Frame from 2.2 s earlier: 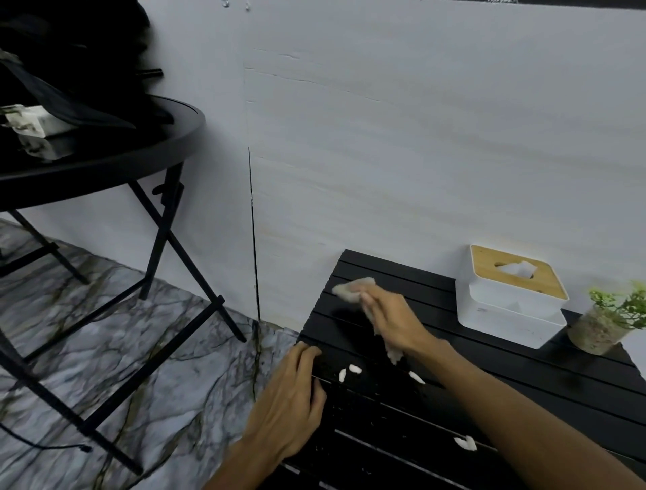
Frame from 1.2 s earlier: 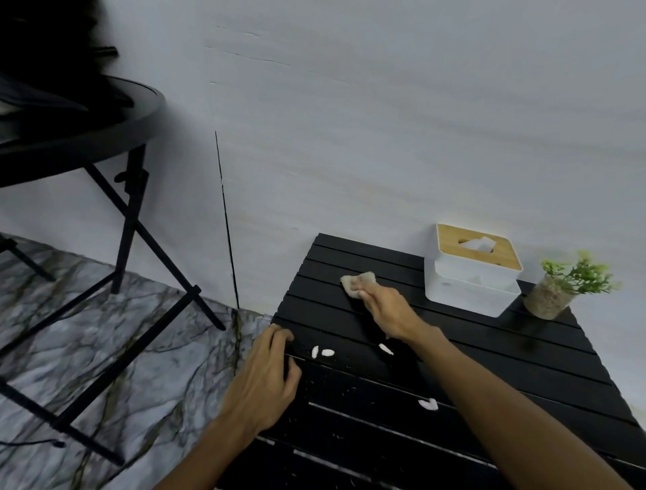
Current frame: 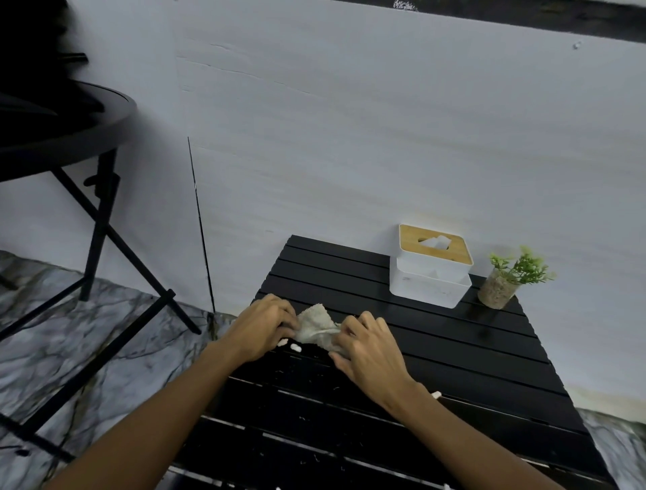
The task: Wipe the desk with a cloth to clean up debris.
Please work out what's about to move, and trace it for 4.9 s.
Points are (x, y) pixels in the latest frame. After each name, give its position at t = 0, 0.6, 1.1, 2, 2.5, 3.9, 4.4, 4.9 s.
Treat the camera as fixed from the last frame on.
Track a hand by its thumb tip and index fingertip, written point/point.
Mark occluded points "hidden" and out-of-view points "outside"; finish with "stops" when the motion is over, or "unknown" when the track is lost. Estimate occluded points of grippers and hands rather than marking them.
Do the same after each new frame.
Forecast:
gray cleaning cloth: (317, 326) (349, 314) (335, 306) (286, 354) (306, 308) (242, 381) (234, 403) (218, 420)
left hand: (296, 332)/(301, 331) (326, 275)/(326, 276) (303, 279)/(307, 269) (223, 343)/(235, 316) (225, 346)/(228, 312) (222, 346)/(242, 334) (220, 338)/(243, 334) (220, 332)/(242, 334)
right hand: (332, 355)/(341, 351) (372, 294)/(374, 296) (331, 325)/(322, 296) (285, 359)/(266, 362) (264, 294)/(269, 299) (237, 398)/(240, 363) (227, 419)/(222, 389) (199, 460)/(183, 426)

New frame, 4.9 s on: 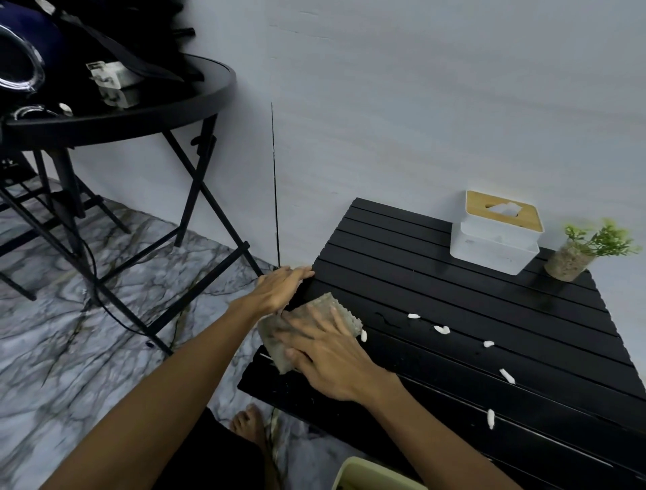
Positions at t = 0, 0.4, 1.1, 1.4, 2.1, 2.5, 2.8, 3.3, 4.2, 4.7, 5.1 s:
gray cleaning cloth: (301, 327) (301, 330) (291, 353) (328, 382) (354, 412) (338, 303) (346, 338) (392, 271) (435, 342) (494, 312) (444, 351)
small white debris piece: (362, 279) (362, 279) (362, 279) (385, 365) (394, 425) stops
small white debris piece: (363, 335) (363, 335) (363, 335) (363, 335) (363, 335) (363, 335) (382, 351) (399, 380) stops
small white debris piece: (414, 316) (414, 316) (414, 316) (414, 316) (414, 316) (414, 316) (414, 316) (414, 316) (421, 353) stops
white debris clump: (442, 329) (442, 329) (442, 329) (442, 329) (442, 329) (442, 329) (442, 329) (442, 329) (455, 385) stops
left hand: (300, 266)/(315, 274) (301, 267)/(315, 272) (301, 271)/(314, 273) (301, 273)/(314, 272) (305, 275)/(314, 272) (302, 274)/(313, 273) (303, 274)/(314, 271) (325, 289)/(322, 274) (351, 308)/(349, 292) (349, 321)/(348, 300) (349, 322)/(348, 301)
right hand: (288, 350)/(275, 327) (279, 368)/(269, 352) (285, 387)/(272, 375) (344, 413)/(307, 402) (365, 417)/(353, 414) (351, 304)/(341, 298) (359, 340)/(350, 337) (393, 263)/(389, 268) (436, 321)/(435, 334) (501, 325)/(506, 316) (458, 366)/(450, 368)

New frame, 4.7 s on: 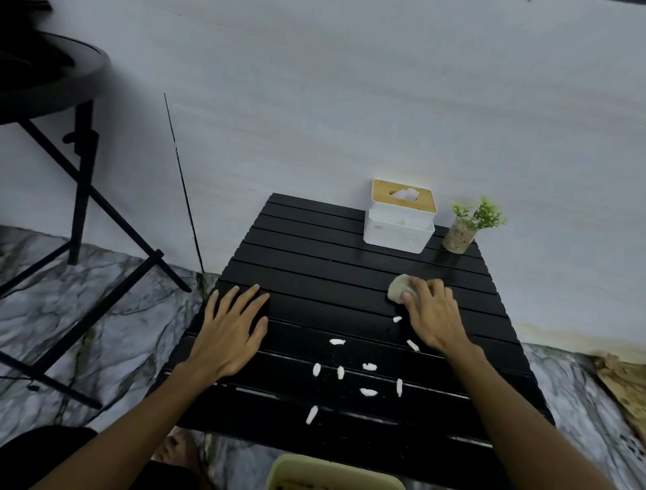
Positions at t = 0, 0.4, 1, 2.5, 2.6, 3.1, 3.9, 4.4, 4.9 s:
gray cleaning cloth: (402, 289) (358, 333) (441, 330) (309, 402) (317, 428) (402, 360) (414, 430) (429, 359) (350, 478)
left hand: (264, 320)/(265, 298) (263, 321)/(264, 299) (256, 340)/(258, 315) (257, 346)/(260, 320) stops
right hand: (407, 300)/(412, 291) (369, 344)/(365, 348) (448, 349)/(449, 328) (322, 411)/(306, 385) (330, 430)/(311, 405) (414, 378)/(403, 352) (428, 402)/(404, 400) (435, 384)/(433, 351) outside/(337, 460)

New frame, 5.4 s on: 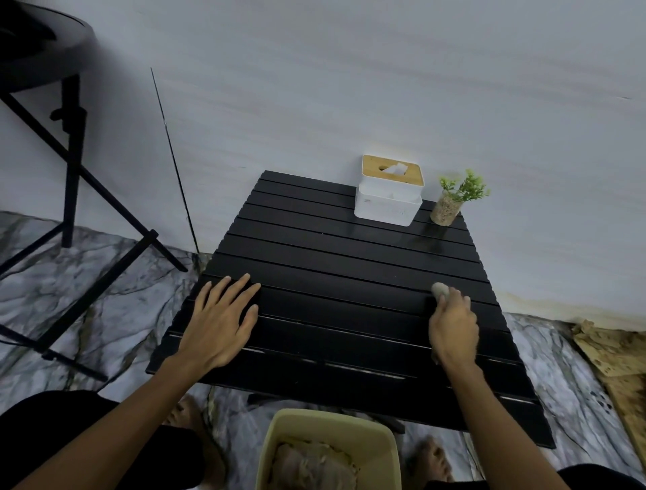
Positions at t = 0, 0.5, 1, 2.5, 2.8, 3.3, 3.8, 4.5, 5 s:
gray cleaning cloth: (440, 293) (290, 289) (354, 240) (213, 271) (201, 286) (162, 361) (305, 357) (398, 353) (457, 351)
left hand: (253, 309)/(255, 289) (233, 296)/(231, 278) (226, 298)/(224, 276) (193, 279)/(183, 262) (183, 267)/(210, 273) (197, 273)/(218, 282) (220, 300)/(215, 278) (241, 314)/(237, 291) (286, 312)/(282, 285)
right hand: (444, 301)/(448, 297) (314, 306)/(291, 283) (354, 255)/(358, 242) (216, 279)/(214, 269) (199, 304)/(199, 290) (168, 382)/(160, 367) (312, 376)/(307, 349) (290, 330)/(290, 305) (456, 360)/(457, 341)

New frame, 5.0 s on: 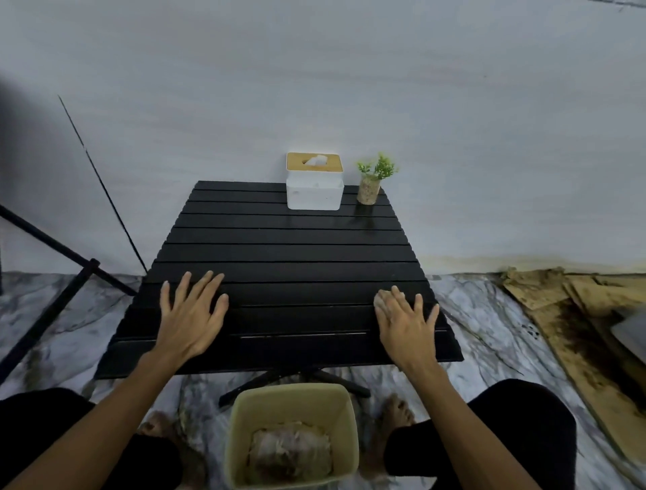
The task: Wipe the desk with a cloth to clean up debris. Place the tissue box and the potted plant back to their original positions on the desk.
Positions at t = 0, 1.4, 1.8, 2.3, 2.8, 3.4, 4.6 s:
white tissue box with wooden lid: (315, 181) (315, 181) (312, 180) (305, 173) (268, 149) (255, 174) (260, 175)
left hand: (223, 297)/(219, 277) (292, 216)/(273, 173) (300, 200)/(291, 161) (292, 195)/(283, 162) (256, 183)/(238, 142) (243, 198)/(231, 165) (248, 201)/(232, 172)
right hand: (380, 308)/(383, 295) (321, 222)/(347, 174) (317, 207)/(334, 166) (310, 203)/(323, 169) (274, 187)/(290, 148) (261, 201)/(275, 171) (265, 200)/(286, 169)

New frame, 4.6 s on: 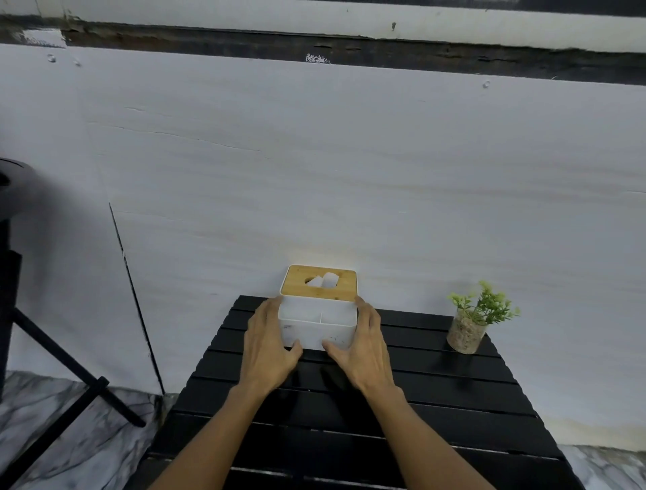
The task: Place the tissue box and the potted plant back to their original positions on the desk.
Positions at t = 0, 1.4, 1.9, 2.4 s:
small potted plant: (472, 322) (467, 318) (421, 314) (424, 319)
left hand: (300, 348)/(283, 304) (348, 388)/(343, 375) stops
right hand: (323, 345)/(356, 301) (441, 335)/(471, 332) (404, 336)/(426, 324) (404, 344)/(428, 329)

